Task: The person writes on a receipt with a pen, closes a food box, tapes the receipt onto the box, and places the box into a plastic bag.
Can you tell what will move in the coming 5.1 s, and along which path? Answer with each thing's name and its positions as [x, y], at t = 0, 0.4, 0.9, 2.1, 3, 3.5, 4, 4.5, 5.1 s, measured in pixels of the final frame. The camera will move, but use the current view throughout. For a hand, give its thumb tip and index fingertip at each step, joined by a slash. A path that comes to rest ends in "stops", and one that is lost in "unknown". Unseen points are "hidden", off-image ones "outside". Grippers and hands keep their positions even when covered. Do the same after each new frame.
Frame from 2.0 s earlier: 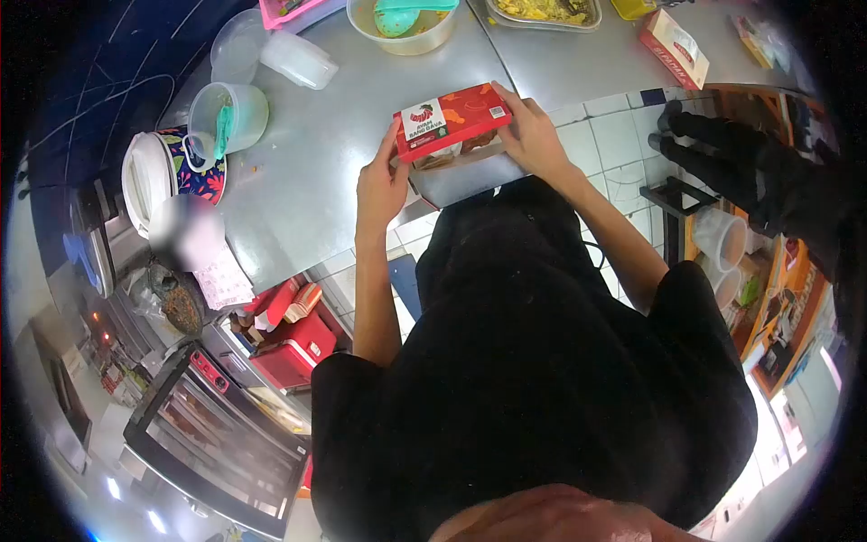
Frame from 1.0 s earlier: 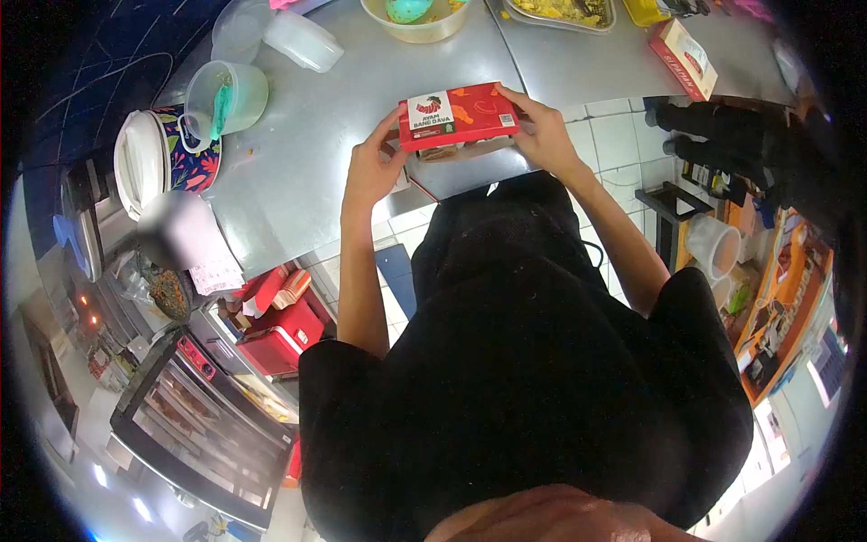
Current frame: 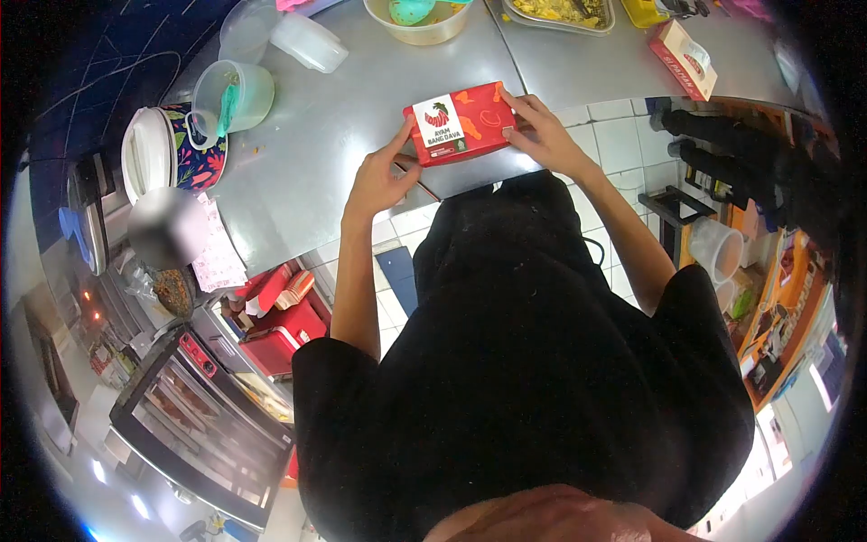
red food box: [461, 123] [482, 115] [493, 111] [493, 106] [609, 79] [639, 66] [644, 71] stops
left hand: [417, 168]/[412, 116] [441, 150]/[427, 113] [448, 129]/[434, 119] [482, 139]/[437, 102] [622, 105]/[586, 72] [641, 84]/[607, 58] [671, 26]/[657, 9] [661, 23]/[648, 7] [671, 20]/[647, 8]
right hand: [506, 134]/[501, 90] [520, 121]/[513, 78] [524, 116]/[514, 70] [551, 99]/[548, 97] [662, 78]/[656, 73] [694, 46]/[695, 42] outside [673, 16]/[668, 21] [665, 25]/[660, 31]

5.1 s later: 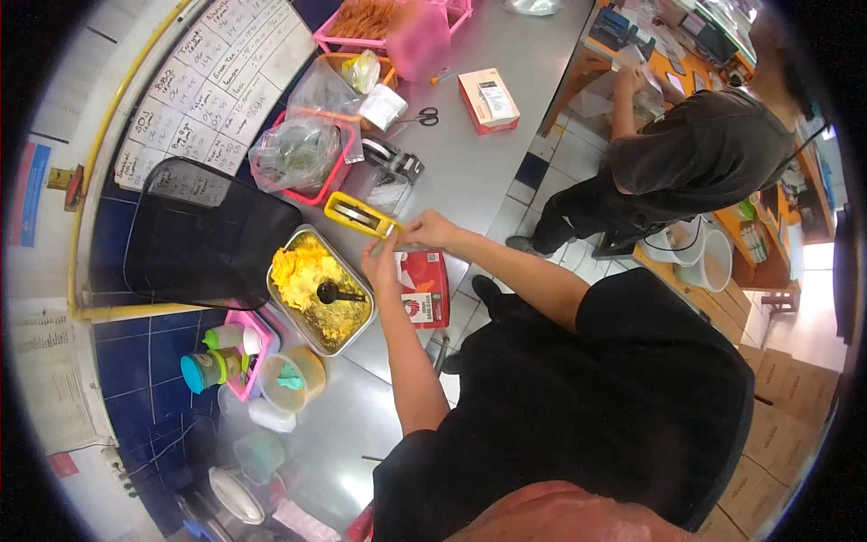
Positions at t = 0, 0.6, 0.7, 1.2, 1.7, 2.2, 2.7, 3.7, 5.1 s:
left hand: [393, 231]/[379, 237] [398, 240]/[377, 241] [415, 250]/[386, 245] [445, 280]/[430, 266] [449, 294]/[439, 274] [449, 321]/[437, 300] [448, 324]/[440, 304] [448, 281]/[433, 264] [443, 297]/[430, 292]
right hand: [397, 237]/[403, 243] [408, 246]/[414, 248] [419, 250]/[420, 251] [454, 250]/[455, 254] [450, 261]/[451, 264] [458, 300]/[455, 298] [468, 334]/[468, 329] [451, 272]/[448, 273] [434, 284]/[441, 285]

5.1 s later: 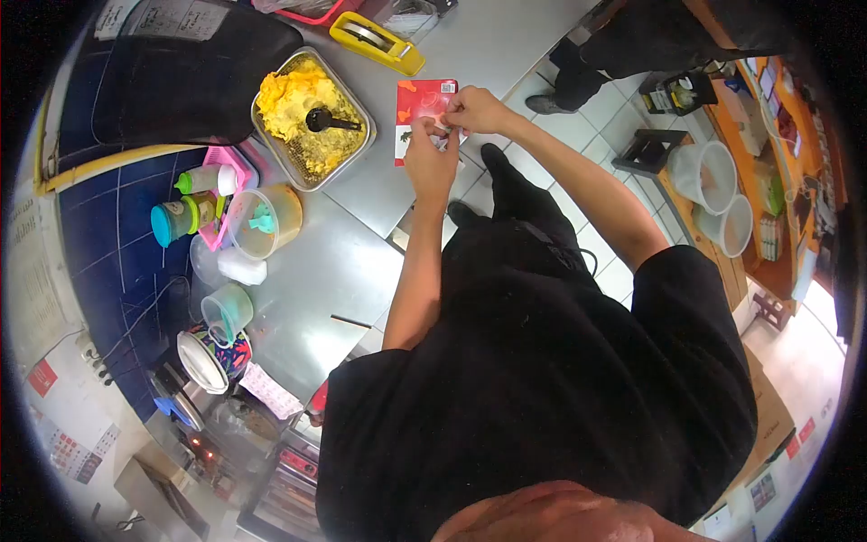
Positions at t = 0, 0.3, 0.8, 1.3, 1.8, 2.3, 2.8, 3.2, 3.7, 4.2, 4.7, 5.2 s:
white paper receipt: hidden hidden [464, 132] [457, 132] [447, 131] [414, 118] [420, 104] [422, 104] [419, 120] [434, 135] [439, 148] [433, 121]
left hand: [455, 132]/[441, 125] [452, 136]/[439, 118] [457, 134]/[442, 121] [457, 118]/[414, 98] [426, 101]/[399, 101] [395, 97]/[382, 99] [399, 64]/[387, 62] [397, 65]/[386, 63] [398, 101]/[381, 86] [417, 119]/[384, 103] [430, 140]/[401, 115] [427, 108]/[402, 86]
right hand: [446, 120]/[454, 123] [445, 123]/[456, 128] [462, 123]/[463, 127] [457, 109]/[457, 74] [441, 123]/[434, 119] [390, 39]/[400, 38] [377, 45]/[393, 44] [407, 61]/[418, 64] [422, 63]/[423, 66] [414, 106]/[408, 97] [426, 123]/[423, 113] [434, 96]/[435, 99]

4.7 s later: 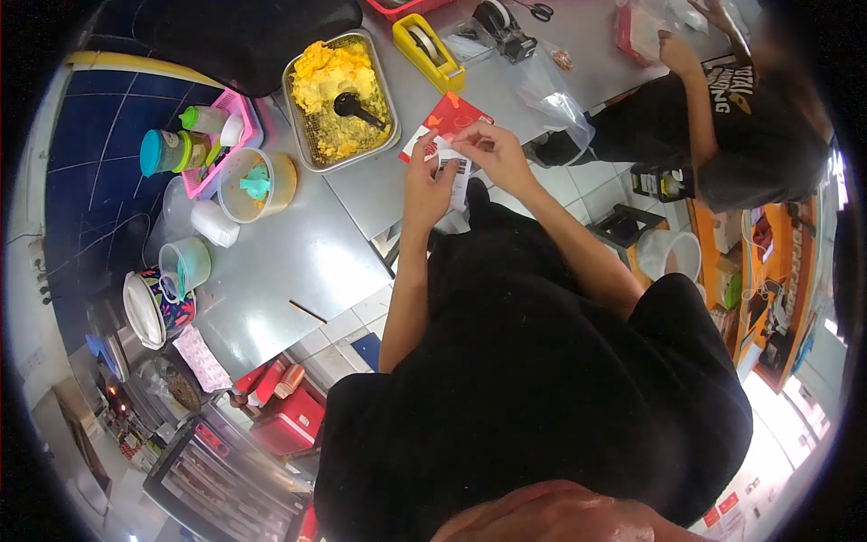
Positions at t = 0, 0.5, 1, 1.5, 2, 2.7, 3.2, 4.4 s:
white paper receipt: [458, 173] [458, 147] [454, 131] [454, 134] [439, 144] stops
clear plastic bag: [554, 102] [554, 102] [554, 102] [554, 102] [538, 132] [559, 180] [483, 257] [431, 291]
left hand: [456, 164]/[438, 132] [460, 134]/[446, 105] [460, 147]/[456, 125] [464, 162]/[448, 128] [540, 121]/[550, 87] [586, 151]/[582, 148] [462, 248]/[441, 240] [385, 326]/[382, 323]
right hand: [458, 147]/[459, 138] [472, 126]/[470, 128] [472, 107]/[478, 109] [516, 96]/[521, 87] [539, 125]/[550, 131] [587, 164]/[582, 172] [512, 276]/[511, 275] [434, 338]/[468, 338]

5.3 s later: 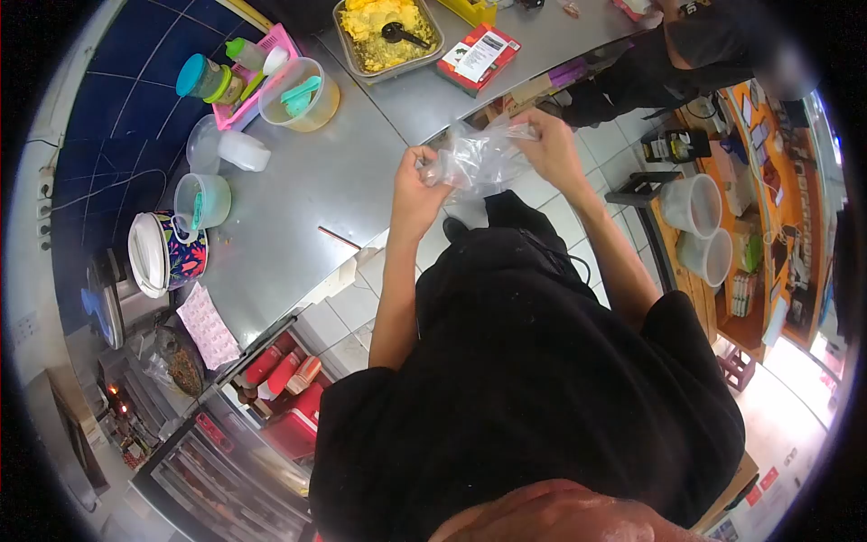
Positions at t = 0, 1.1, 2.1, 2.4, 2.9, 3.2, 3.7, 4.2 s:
clear plastic bag: [474, 160] [486, 220] [505, 151] [491, 143] [465, 114] [451, 123] [489, 114] [414, 123]
left hand: [461, 177]/[438, 160] [439, 202]/[430, 206] [463, 197]/[458, 172] [438, 180]/[434, 165] [435, 188]/[419, 173] [415, 149]/[418, 138] [403, 158]/[409, 173] [410, 165]/[373, 154]
right hand: [528, 137]/[522, 125] [544, 199]/[539, 183] [462, 148]/[483, 101] [456, 142]/[469, 113] [512, 58]/[419, 88] [469, 79]/[394, 109] [491, 52]/[415, 82] [401, 91]/[375, 120]

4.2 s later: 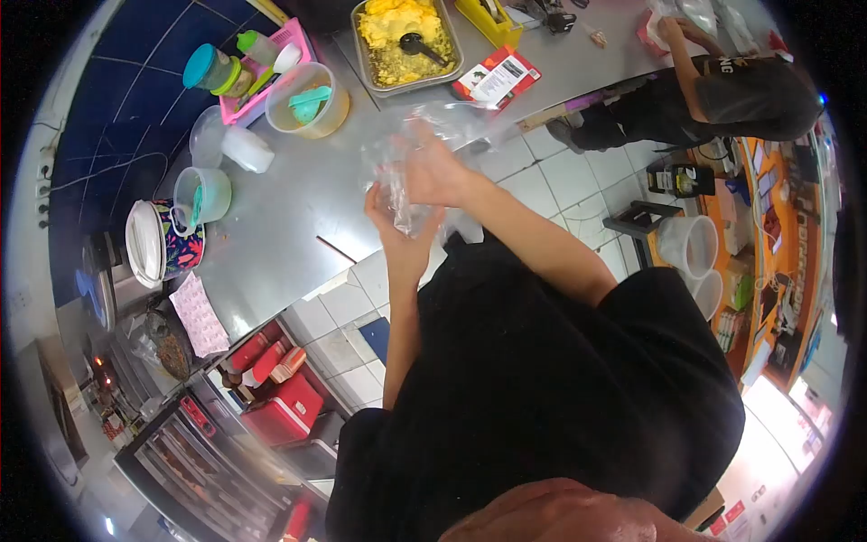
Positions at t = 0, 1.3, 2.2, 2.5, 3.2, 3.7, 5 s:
red food box: [497, 80] [531, 65] [422, 127] [412, 138] [373, 152] [373, 156] [447, 107]
white paper receipt: [500, 80] [533, 78] [424, 138] [419, 148] [372, 150] [365, 156] [443, 109]
clear plastic bag: [423, 160] [453, 123] [426, 132] [418, 156] [394, 160] [373, 155] [450, 114]
left hand: [414, 204]/[378, 187] [418, 93]/[414, 101] [515, 176]/[518, 121] [306, 124]/[297, 98] [445, 188]/[449, 182] [378, 192]/[391, 192] [408, 119]/[415, 110]
right hand: [413, 120]/[383, 143] [556, 66]/[548, 72] [460, 145]/[450, 135] [450, 146]/[429, 139] [391, 140]/[402, 147] [391, 181]/[387, 152] [510, 117]/[513, 84]

